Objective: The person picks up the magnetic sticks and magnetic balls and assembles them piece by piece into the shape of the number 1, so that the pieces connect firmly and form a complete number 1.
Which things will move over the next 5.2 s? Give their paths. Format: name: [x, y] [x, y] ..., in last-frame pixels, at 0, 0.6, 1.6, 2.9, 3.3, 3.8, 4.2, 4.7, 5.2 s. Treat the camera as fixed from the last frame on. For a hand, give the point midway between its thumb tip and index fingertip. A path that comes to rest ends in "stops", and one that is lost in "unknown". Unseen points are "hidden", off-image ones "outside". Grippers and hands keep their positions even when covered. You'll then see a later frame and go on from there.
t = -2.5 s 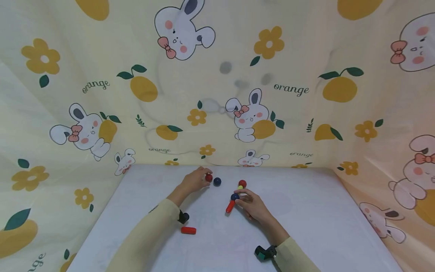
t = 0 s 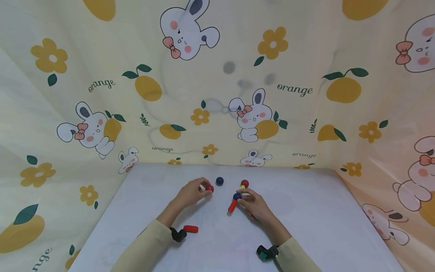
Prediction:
red magnetic ball: [210, 189] [212, 194] [216, 205] [224, 214] stops
left hand: [216, 190] [218, 195] [222, 205] [229, 214] [231, 215] [232, 215] [231, 215] [226, 213] [215, 214]

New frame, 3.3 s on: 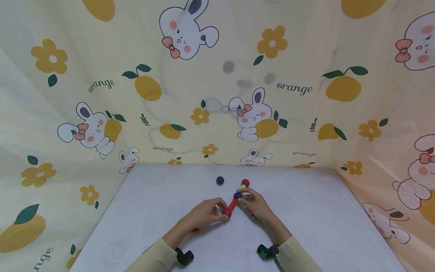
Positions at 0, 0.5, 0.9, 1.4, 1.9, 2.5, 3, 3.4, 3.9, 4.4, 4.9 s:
red magnetic stick: [195, 230] [195, 230] [195, 230] [195, 230] [195, 230] [195, 230] [191, 228] [192, 228] [192, 228] [195, 225] [200, 222]
left hand: [232, 214] [232, 214] [232, 214] [227, 213] [216, 214] [206, 221] [202, 227] [200, 228] [199, 229] [203, 227] [207, 224]

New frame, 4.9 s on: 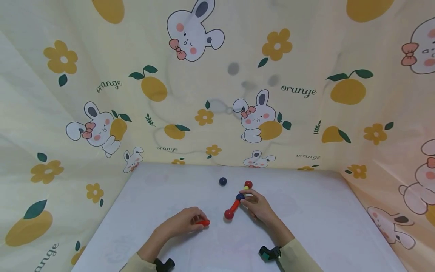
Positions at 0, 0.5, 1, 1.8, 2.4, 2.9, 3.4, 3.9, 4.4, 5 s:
red magnetic stick: [203, 222] [212, 220] [218, 221] [221, 225] [222, 225] [223, 225] stops
left hand: [210, 225] [219, 222] [224, 224] [227, 227] [228, 226] [229, 225] [229, 225] [229, 225] [228, 224] [225, 216]

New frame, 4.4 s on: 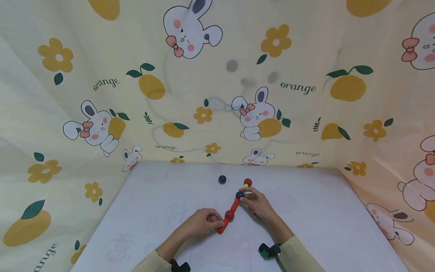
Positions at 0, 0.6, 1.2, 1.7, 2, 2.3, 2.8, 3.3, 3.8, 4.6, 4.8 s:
dark blue magnetic ball: [222, 179] [222, 179] [222, 179] [222, 179] [222, 179] [222, 179] [223, 179] [222, 180] [221, 180] [216, 184] [215, 185]
left hand: [227, 223] [224, 214] [223, 199] [223, 189] [224, 184] [225, 182] [227, 181] [228, 181] [227, 181] [222, 185] [222, 187]

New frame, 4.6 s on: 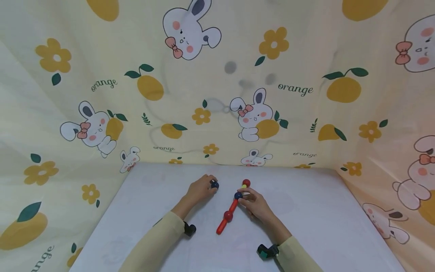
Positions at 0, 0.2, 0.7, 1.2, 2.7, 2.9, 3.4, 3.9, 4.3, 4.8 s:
dark blue magnetic ball: [215, 184] [214, 186] [213, 194] [212, 204] [209, 225] [208, 228] [209, 231] [211, 232] stops
left hand: [221, 186] [220, 187] [220, 195] [218, 205] [214, 226] [214, 229] [215, 232] [216, 233] stops
right hand: [242, 195] [242, 195] [242, 195] [242, 195] [245, 197] [244, 200] [237, 208] [231, 214] [228, 217] [227, 219]

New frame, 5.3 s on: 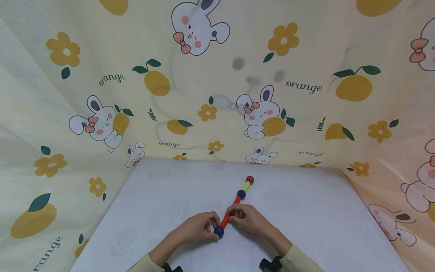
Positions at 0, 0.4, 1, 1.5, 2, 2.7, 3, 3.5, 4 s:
red magnetic stick: [225, 221] [225, 221] [227, 222] [229, 223] [230, 224] [232, 225] [234, 226] stops
dark blue magnetic ball: [219, 232] [219, 232] [221, 233] [225, 236] [227, 237] [231, 240] [233, 240] stops
left hand: [223, 232] [223, 232] [226, 234] [229, 235] [231, 237] [235, 239] [238, 240] stops
right hand: [231, 216] [231, 216] [236, 211] [237, 212] [236, 212] [238, 214] [239, 213] [242, 214] [243, 214]

